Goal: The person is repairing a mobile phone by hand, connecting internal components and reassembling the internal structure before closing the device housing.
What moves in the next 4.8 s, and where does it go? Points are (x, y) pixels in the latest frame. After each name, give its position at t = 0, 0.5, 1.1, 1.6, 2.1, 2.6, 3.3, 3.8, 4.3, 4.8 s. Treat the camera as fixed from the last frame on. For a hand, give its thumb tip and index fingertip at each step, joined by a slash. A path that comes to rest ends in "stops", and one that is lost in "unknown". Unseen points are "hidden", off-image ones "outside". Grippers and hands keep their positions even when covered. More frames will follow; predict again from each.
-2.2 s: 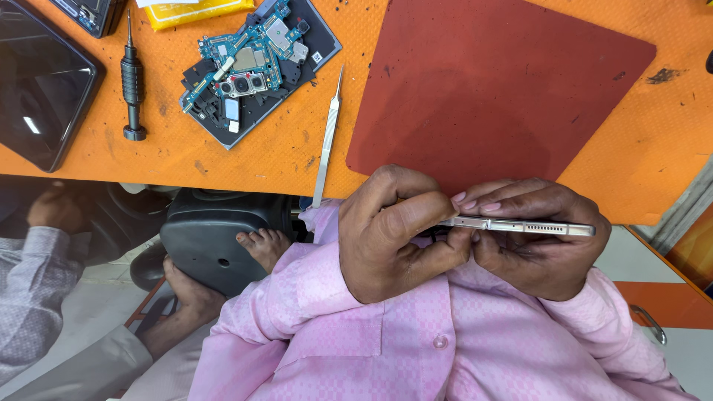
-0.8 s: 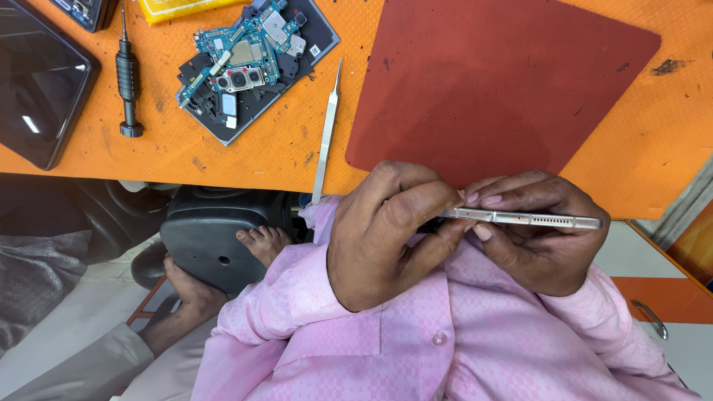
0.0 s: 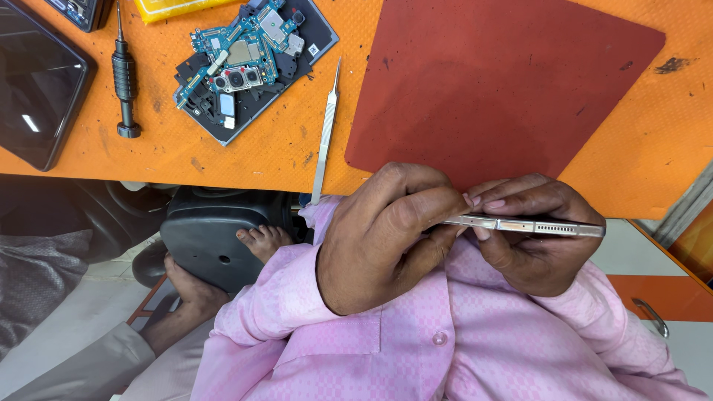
opened foldable phone with exposed internals: (517, 225) (515, 222) (516, 225) (522, 221) (519, 218) (516, 211) (518, 213) (520, 213) (518, 211) (514, 204)
left hand: (460, 231)/(450, 202) (461, 229)/(451, 199) (460, 229)/(452, 199) (467, 232)/(464, 199) (468, 226)/(466, 195) (469, 221)/(459, 197) (473, 225)/(468, 193) (473, 226)/(468, 196) (474, 225)/(466, 194) (468, 219)/(460, 184)
right hand: (481, 228)/(500, 202) (480, 224)/(497, 200) (481, 226)/(498, 202) (488, 223)/(513, 206) (487, 219)/(512, 212) (484, 217)/(511, 204) (487, 216)/(512, 210) (492, 216)/(513, 208) (484, 215)/(511, 204) (511, 238)/(517, 194)

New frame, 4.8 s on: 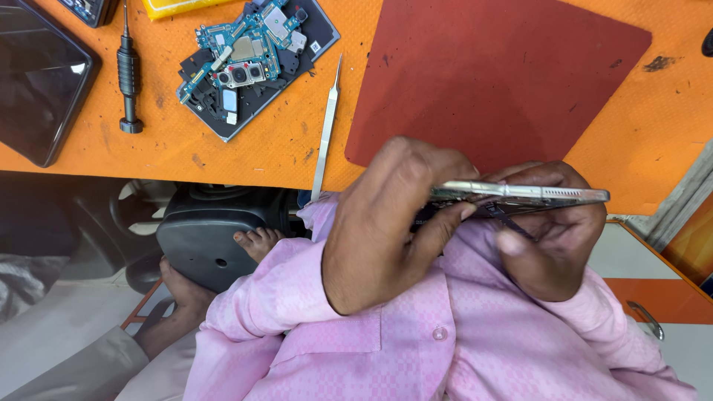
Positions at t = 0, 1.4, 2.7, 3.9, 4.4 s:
opened foldable phone with exposed internals: (510, 197) (496, 162) (483, 125) (483, 131) (482, 131)
left hand: (466, 211)/(459, 175) (442, 158)/(441, 85) (497, 169)/(495, 108) (440, 187)/(477, 161) (477, 174)/(478, 156)
right hand: (507, 232)/(512, 190) (638, 179)/(525, 138) (562, 142)/(516, 98) (505, 148)/(501, 114) (502, 151)/(501, 115)

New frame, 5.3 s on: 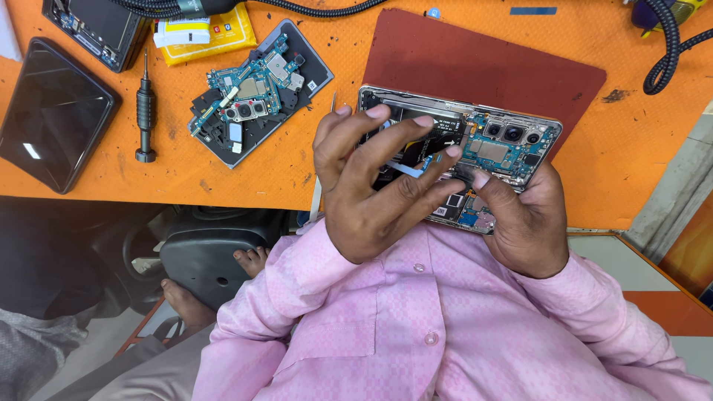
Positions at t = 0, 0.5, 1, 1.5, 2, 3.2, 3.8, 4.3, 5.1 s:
left hand: (457, 187)/(450, 160) (447, 178)/(461, 163) (462, 170)/(452, 159) (413, 231)/(430, 249) (435, 185)/(461, 162) (453, 184)/(448, 168) (450, 193)/(458, 170) (436, 199)/(467, 168) (438, 195)/(468, 184)
right hand: (479, 177)/(469, 149) (479, 179)/(475, 148) (475, 175)/(468, 149) (476, 176)/(472, 149) (476, 173)/(468, 154) (476, 179)/(461, 161) (479, 182)/(463, 164) (483, 182)/(471, 164) (480, 185)/(478, 168)

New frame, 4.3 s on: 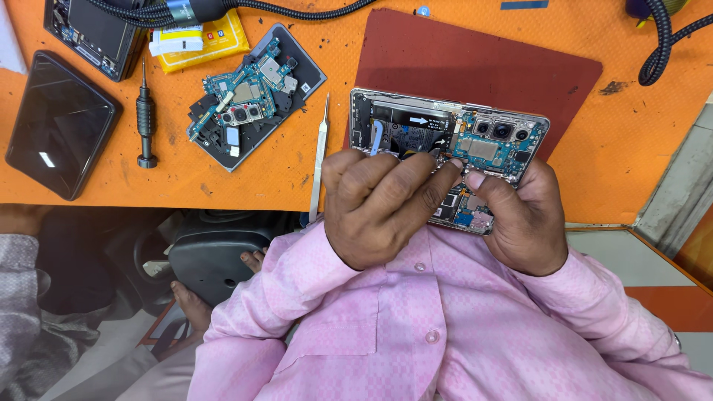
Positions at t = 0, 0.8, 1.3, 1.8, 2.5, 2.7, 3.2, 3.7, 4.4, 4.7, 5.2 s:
opened foldable phone with exposed internals: (446, 163) (448, 166) (451, 183) (457, 198) (463, 202) (465, 204) (469, 207) (467, 206) (455, 198) (452, 203) (455, 208)
left hand: (427, 195)/(456, 162) (429, 191)/(457, 179) (451, 193)/(393, 132) (451, 211)/(377, 130) (449, 215)/(387, 142) (445, 216)/(391, 139) (450, 218)/(401, 140) (450, 219)/(401, 140) (438, 207)/(379, 112) (440, 221)/(395, 123) (439, 233)/(403, 147)
right hand: (477, 177)/(464, 159) (473, 180)/(470, 163) (476, 198)/(475, 190) (473, 216)/(480, 205) (475, 215)/(487, 209) (475, 217)/(488, 211) (480, 221)/(491, 220) (478, 220)/(487, 214) (494, 225)/(481, 191) (481, 207)/(480, 183) (481, 216)/(478, 181)

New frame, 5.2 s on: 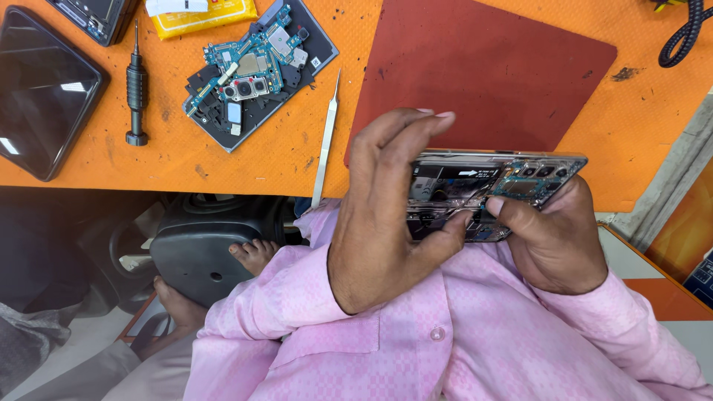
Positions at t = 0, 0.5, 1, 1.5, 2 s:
opened foldable phone with exposed internals: (475, 195) (481, 203) (482, 205) (453, 202) (470, 160)
left hand: (459, 220)/(434, 126) (461, 230)/(424, 142) (468, 241)/(430, 146) (411, 237)/(421, 129) (367, 167)/(409, 128)
right hand: (496, 205)/(493, 169) (494, 214)/(501, 200) (501, 211)/(509, 201) (513, 228)/(475, 181) (570, 192)/(558, 133)

